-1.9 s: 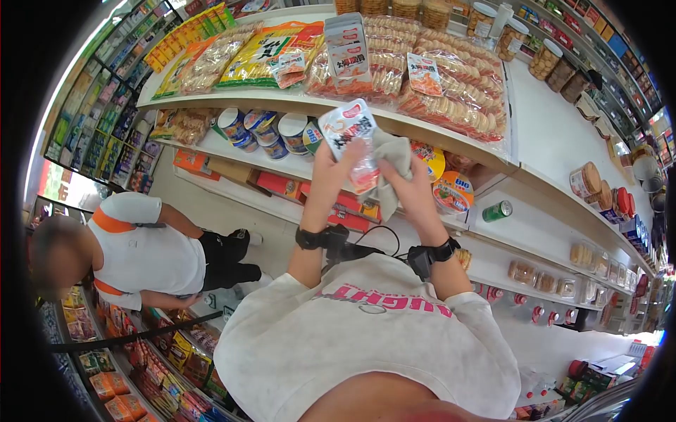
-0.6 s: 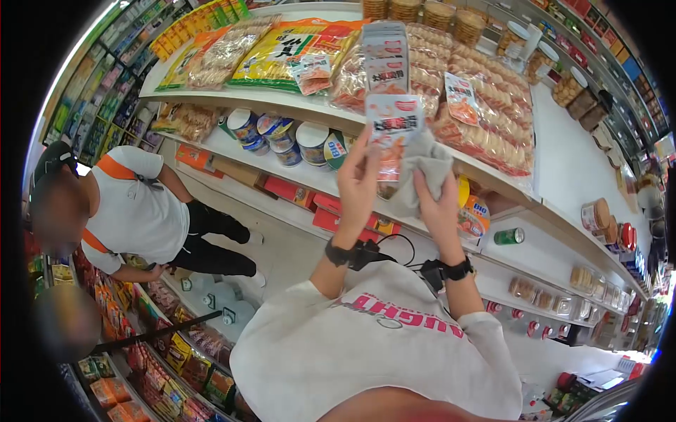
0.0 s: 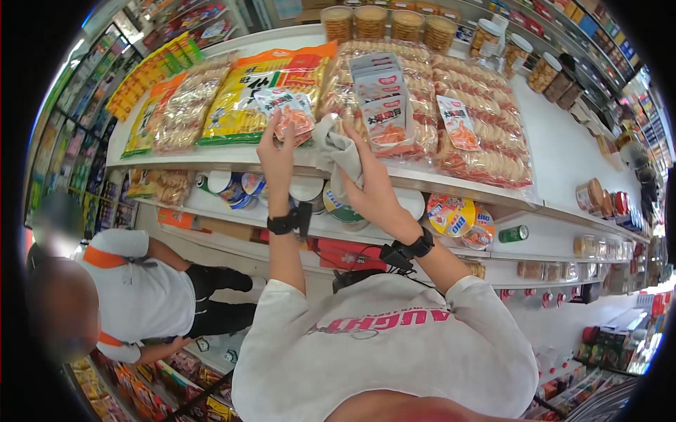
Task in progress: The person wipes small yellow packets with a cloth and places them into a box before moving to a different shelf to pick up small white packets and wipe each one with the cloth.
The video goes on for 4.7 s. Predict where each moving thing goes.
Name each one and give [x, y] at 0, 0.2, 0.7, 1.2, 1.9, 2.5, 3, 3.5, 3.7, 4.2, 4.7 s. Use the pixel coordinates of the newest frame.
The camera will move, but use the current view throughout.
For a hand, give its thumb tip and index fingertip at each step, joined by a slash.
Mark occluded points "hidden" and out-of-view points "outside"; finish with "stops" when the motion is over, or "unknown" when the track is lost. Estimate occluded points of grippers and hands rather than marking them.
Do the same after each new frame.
grey cleaning cloth: [338, 153] [387, 128] [391, 112] [451, 125] [461, 180] [471, 241] [470, 255] [449, 263] [430, 244] [354, 215] [313, 201]
small white snack packet: [387, 122] [387, 122] [392, 125] [397, 128] [445, 193] [455, 228] [446, 248] [416, 258] [398, 247] [313, 189] [275, 170]
left hand: [292, 124]/[279, 110] [292, 123]/[284, 113] [373, 118]/[368, 106] [396, 139]/[380, 104] [453, 212]/[456, 200] [474, 227]/[477, 188] [475, 267]/[465, 217] [436, 259]/[409, 209] [415, 246]/[385, 198] [339, 200]/[338, 185] [258, 170]/[250, 162]
right hand: [344, 174]/[349, 124] [390, 153]/[389, 115] [402, 128]/[402, 102] [436, 134]/[451, 113] [463, 178]/[460, 163] [457, 266]/[471, 232] [467, 263]/[463, 241] [437, 267]/[432, 251] [417, 255]/[414, 242] [355, 229]/[348, 191] [294, 190]/[294, 181]

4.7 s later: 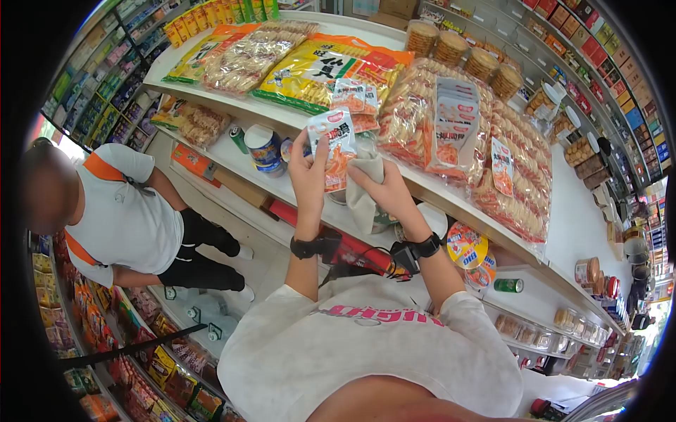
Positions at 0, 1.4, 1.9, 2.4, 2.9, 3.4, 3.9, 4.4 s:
grey cleaning cloth: [364, 188] [458, 141] [494, 189] [486, 238] [439, 232] [475, 232] [467, 251] [475, 254]
small white snack packet: [334, 146] [356, 98] stops
small white snack packet: [451, 140] [451, 140] [460, 171] [448, 205] [406, 192] [429, 206] [449, 207] [451, 217]
left hand: [325, 138]/[315, 128] [421, 155]/[428, 150] [439, 206]/[416, 144] [456, 229]/[459, 200] [415, 213]/[425, 208] [433, 211]/[435, 205] [455, 217]/[452, 214] [458, 238]/[461, 225]
right hand: [352, 170]/[352, 163] [460, 152]/[466, 132] [491, 188]/[506, 169] [475, 240]/[494, 222] [425, 238]/[442, 208] [478, 226]/[484, 202] [463, 238]/[460, 227] [470, 242]/[467, 231]

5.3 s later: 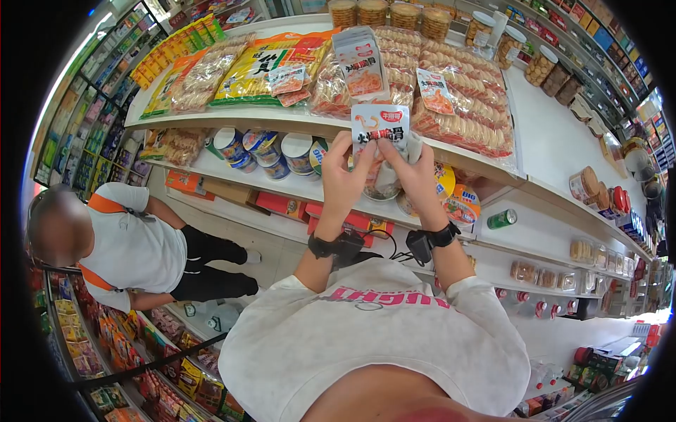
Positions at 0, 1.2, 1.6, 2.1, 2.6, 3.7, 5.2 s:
grey cleaning cloth: [401, 164] [367, 138] [414, 169] [470, 209] [451, 211] [305, 117] [384, 144]
small white snack packet: [379, 137] [347, 137] [387, 154] [439, 174] [430, 175] [291, 82] [288, 76]
small white snack packet: [363, 74] [363, 74] [363, 74] [363, 74] [363, 74] [363, 74] [370, 116]
left hand: [373, 146]/[370, 137] [335, 137]/[368, 132] [374, 142]/[389, 143] [437, 162]/[447, 158] [434, 190]/[438, 208] [277, 86]/[276, 80] [371, 117]/[378, 135]
right hand: [383, 145]/[382, 140] [349, 158]/[343, 136] [394, 160]/[391, 161] [459, 199]/[460, 187] [448, 212]/[448, 195] [300, 116]/[307, 101] [369, 148]/[384, 107]

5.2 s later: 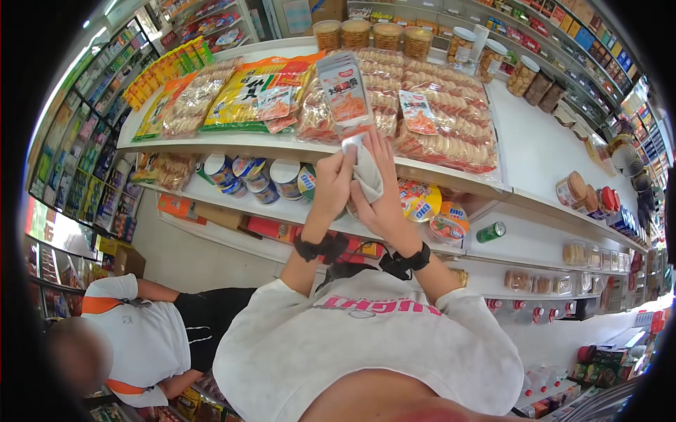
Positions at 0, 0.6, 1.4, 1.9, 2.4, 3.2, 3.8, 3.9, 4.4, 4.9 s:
grey cleaning cloth: [367, 171] [472, 222] [471, 267] [471, 233] [412, 233] [336, 168] [285, 140] [284, 141] [280, 135] [310, 139]
small white snack packet: [354, 142] [438, 209] [452, 232] [448, 207] [398, 183] [325, 146] [266, 112] [265, 115] [260, 106] [263, 97]
left hand: [354, 145]/[362, 162] [442, 198]/[432, 180] [457, 234]/[460, 238] [454, 223]/[456, 213] [390, 177]/[404, 185] [320, 156]/[322, 147] [265, 117]/[269, 117] [266, 119]/[270, 118] [257, 106]/[260, 107] [266, 102]/[248, 94]
right hand: [353, 175]/[366, 135] [451, 222]/[461, 204] [468, 262]/[467, 249] [462, 245]/[471, 221] [416, 218]/[415, 203] [328, 158]/[335, 146] [278, 129]/[284, 126] [277, 132]/[283, 128] [283, 122]/[287, 120] [322, 133]/[319, 119]

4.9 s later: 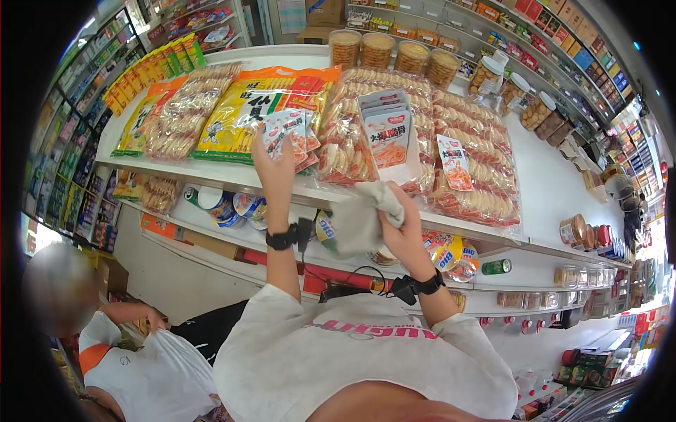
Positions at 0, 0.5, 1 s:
grey cleaning cloth: [364, 214] [404, 146] [433, 194]
small white snack packet: [285, 135] [283, 149] [283, 149]
left hand: [287, 140]/[263, 127] [374, 142]/[372, 122] [380, 165]/[373, 161]
right hand: [379, 207]/[376, 190] [409, 155]/[414, 115] [448, 178]/[454, 162]

